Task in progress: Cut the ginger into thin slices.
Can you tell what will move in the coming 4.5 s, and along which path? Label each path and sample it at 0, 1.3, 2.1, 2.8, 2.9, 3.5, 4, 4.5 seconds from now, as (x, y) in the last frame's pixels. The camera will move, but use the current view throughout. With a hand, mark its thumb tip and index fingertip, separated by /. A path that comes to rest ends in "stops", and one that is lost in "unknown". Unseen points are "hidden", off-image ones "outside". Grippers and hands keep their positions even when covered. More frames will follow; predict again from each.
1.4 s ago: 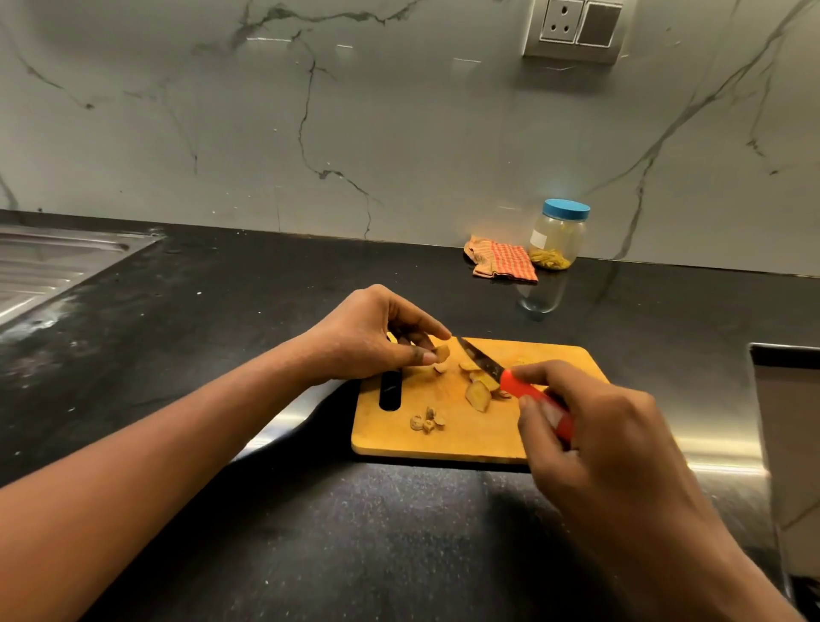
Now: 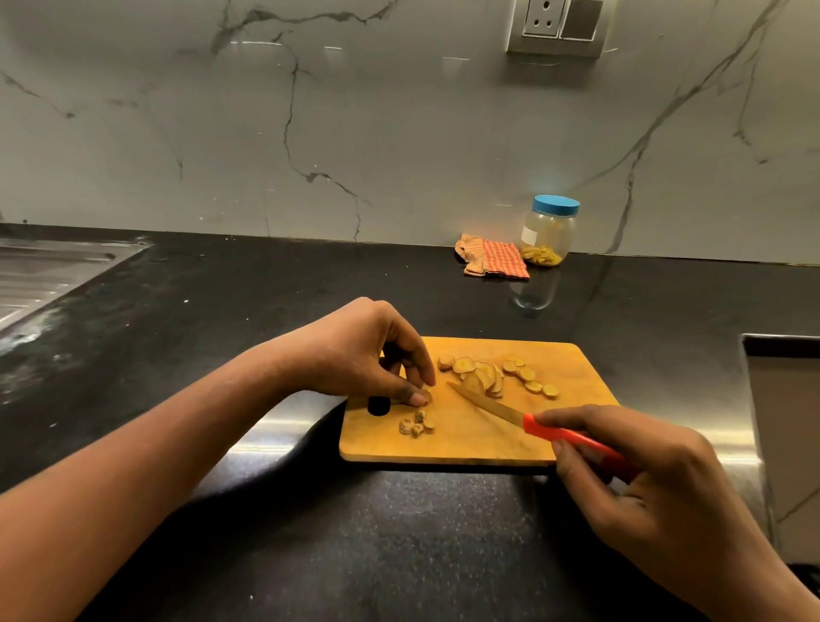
red-handled knife: (532, 425) (520, 408) (605, 381) (605, 424) (591, 422) (520, 401) (535, 377) (554, 375)
wooden cutting board: (480, 401) (480, 401) (480, 401) (480, 401) (480, 401) (480, 401) (480, 401) (458, 408)
pile of ginger slices: (487, 376) (487, 376) (487, 376) (523, 376) (528, 375) (479, 375) (446, 375) (446, 375)
ginger end piece: (422, 395) (426, 363) (409, 404) stops
small ginger slice: hidden hidden (553, 391) (553, 391) (550, 391) (522, 389) (483, 386) (483, 386)
left hand: (427, 396)/(438, 382) (430, 366)/(440, 351) (451, 348)/(466, 342) (514, 372)/(517, 365) (510, 373)/(508, 366) (449, 387)/(461, 350) (443, 358)/(447, 332) (413, 345)/(427, 345)
right hand: (554, 457)/(530, 423) (536, 432)/(516, 407) (616, 395)/(612, 380) (607, 448)/(600, 421) (591, 449)/(585, 423) (513, 401)/(512, 363) (538, 391)/(529, 357) (565, 385)/(549, 370)

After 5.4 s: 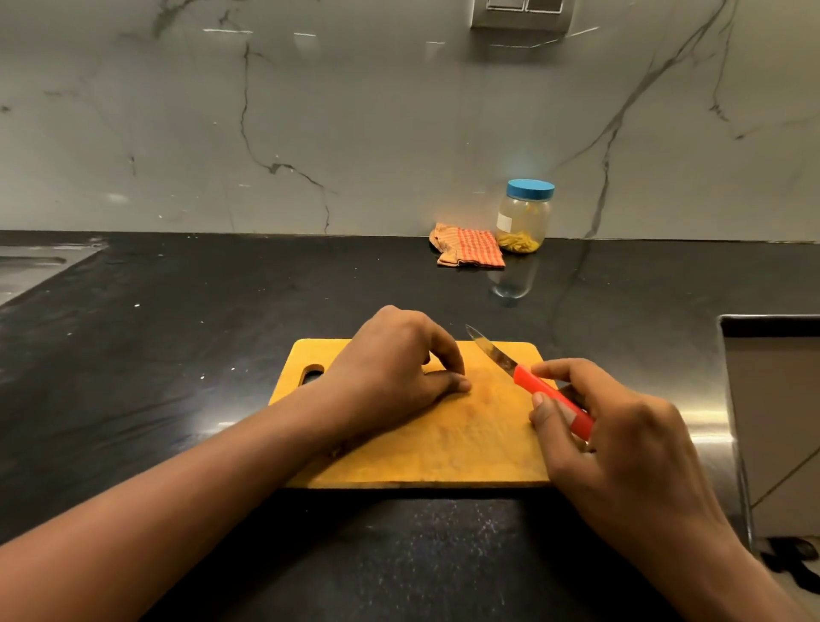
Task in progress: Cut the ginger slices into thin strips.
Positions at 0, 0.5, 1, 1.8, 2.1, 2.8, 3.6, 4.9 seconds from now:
red-handled knife: (525, 380) (514, 399) (505, 417) (511, 427) (502, 423) (505, 430) (500, 428) (490, 427)
left hand: (477, 377)/(475, 367) (460, 381)/(469, 375) (455, 383)/(469, 374) (462, 378)/(469, 370) (463, 378)/(471, 369) (458, 377)/(466, 370) (457, 378)/(466, 370) (453, 383)/(463, 377)
right hand: (530, 406)/(529, 375) (516, 431)/(503, 390) (515, 463)/(500, 427) (520, 470)/(509, 451) (508, 464)/(501, 446) (513, 476)/(500, 454) (507, 476)/(494, 447) (493, 469)/(485, 452)

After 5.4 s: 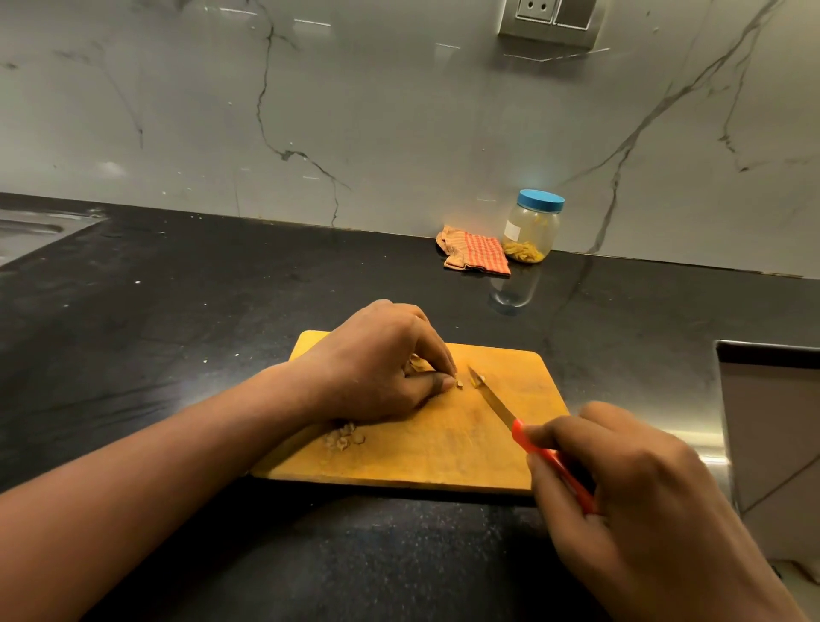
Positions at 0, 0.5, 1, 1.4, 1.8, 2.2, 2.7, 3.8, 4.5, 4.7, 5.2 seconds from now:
red-handled knife: (521, 433) (518, 438) (520, 438) (516, 426) (546, 414) (541, 421) (542, 423) (519, 438) (504, 421) (515, 442) (519, 439)
small ginger slice: hidden hidden (423, 353) (423, 356) (434, 339) (416, 347) (448, 334) (473, 387) stops
left hand: (454, 379)/(465, 373) (444, 368)/(445, 358) (417, 353)/(436, 343) (426, 354)/(440, 340) (432, 348)/(452, 329) (421, 358)/(428, 343) (454, 345)/(453, 323) (466, 389)/(478, 383) stops
right hand: (529, 476)/(515, 454) (528, 481)/(518, 463) (528, 475)/(519, 454) (522, 465)/(519, 430) (545, 441)/(553, 413) (540, 453)/(546, 423) (540, 454)/(546, 424) (527, 485)/(521, 456) (508, 467)/(501, 445) (529, 496)/(516, 472) (525, 491)/(521, 464)

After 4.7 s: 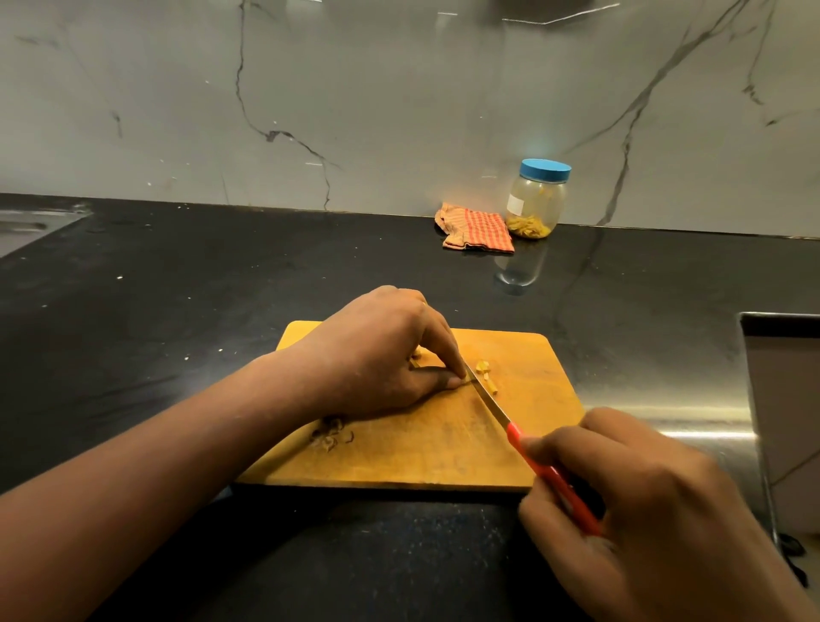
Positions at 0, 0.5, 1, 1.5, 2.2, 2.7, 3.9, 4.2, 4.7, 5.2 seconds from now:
red-handled knife: (516, 436) (520, 433) (508, 423) (523, 428) (509, 431) (525, 433) (514, 433) (506, 438) (493, 425) (503, 438)
left hand: (462, 378)/(475, 373) (460, 376)/(475, 373) (461, 374)/(479, 372) (461, 377)/(472, 371) (461, 378)/(474, 373) (462, 379)/(472, 372) (453, 384)/(466, 380) (449, 386)/(465, 386) (447, 386)/(461, 387) (441, 381)/(457, 378)
right hand: (533, 496)/(519, 469) (528, 491)/(523, 462) (517, 476)/(505, 452) (537, 482)/(530, 460) (518, 486)/(510, 460) (540, 484)/(533, 463) (526, 489)/(517, 464) (515, 498)/(507, 468) (491, 483)/(485, 455) (515, 497)/(507, 465)

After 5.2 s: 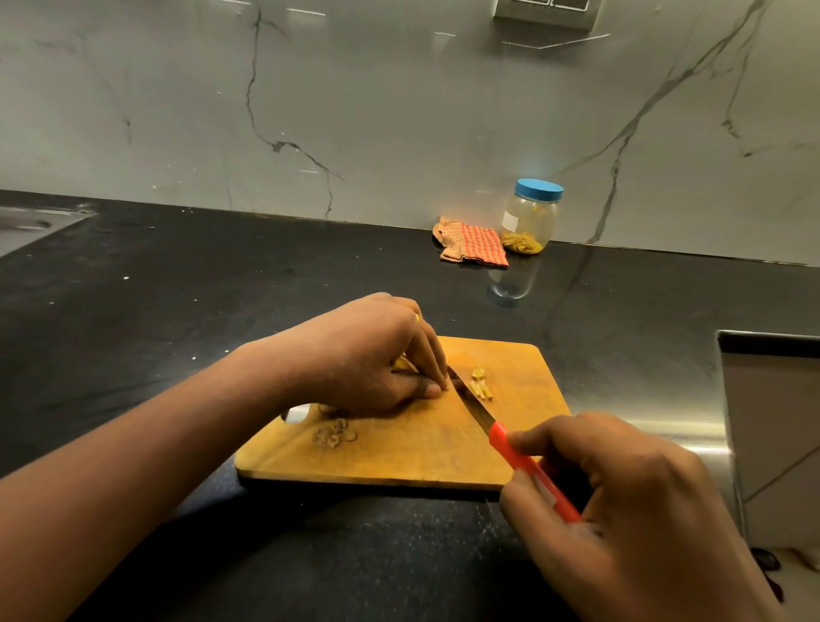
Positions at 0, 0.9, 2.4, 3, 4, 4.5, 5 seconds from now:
red-handled knife: (500, 437) (503, 442) (517, 424) (513, 416) (505, 429) (493, 425) (506, 425)
small ginger slice: hidden (413, 356) (454, 363) (453, 376) (453, 382) stops
left hand: (441, 386)/(455, 384) (412, 345)/(427, 340) (460, 358)/(468, 353) (462, 373)/(466, 363) (451, 382)/(464, 379) stops
right hand: (510, 491)/(503, 463) (515, 494)/(508, 468) (523, 469)/(518, 440) (514, 462)/(510, 420) (513, 472)/(512, 445) (499, 470)/(495, 447) (515, 466)/(510, 442)

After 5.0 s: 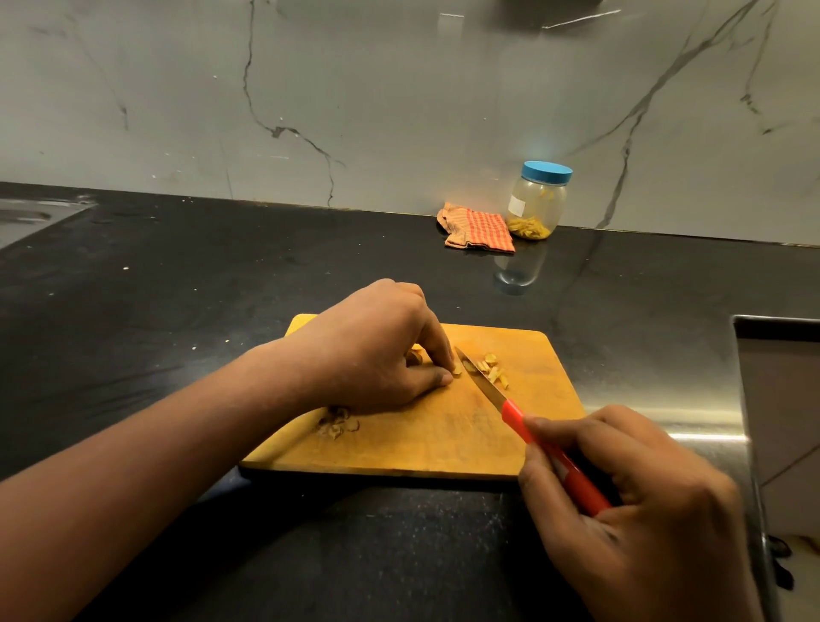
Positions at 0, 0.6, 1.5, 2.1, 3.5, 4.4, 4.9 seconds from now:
red-handled knife: (512, 414) (511, 418) (508, 418) (491, 410) (504, 421) (488, 416) (506, 411)
left hand: (457, 373)/(464, 367) (467, 369)/(470, 362) (444, 378)/(465, 371) (442, 377)/(461, 379) (438, 373)/(457, 372) (437, 375)/(452, 372) (441, 364)/(452, 362)
right hand: (522, 457)/(517, 431) (517, 462)/(516, 434) (514, 459)/(511, 437) (492, 453)/(490, 437) (512, 456)/(516, 447) (489, 460)/(493, 444) (511, 446)/(513, 434)

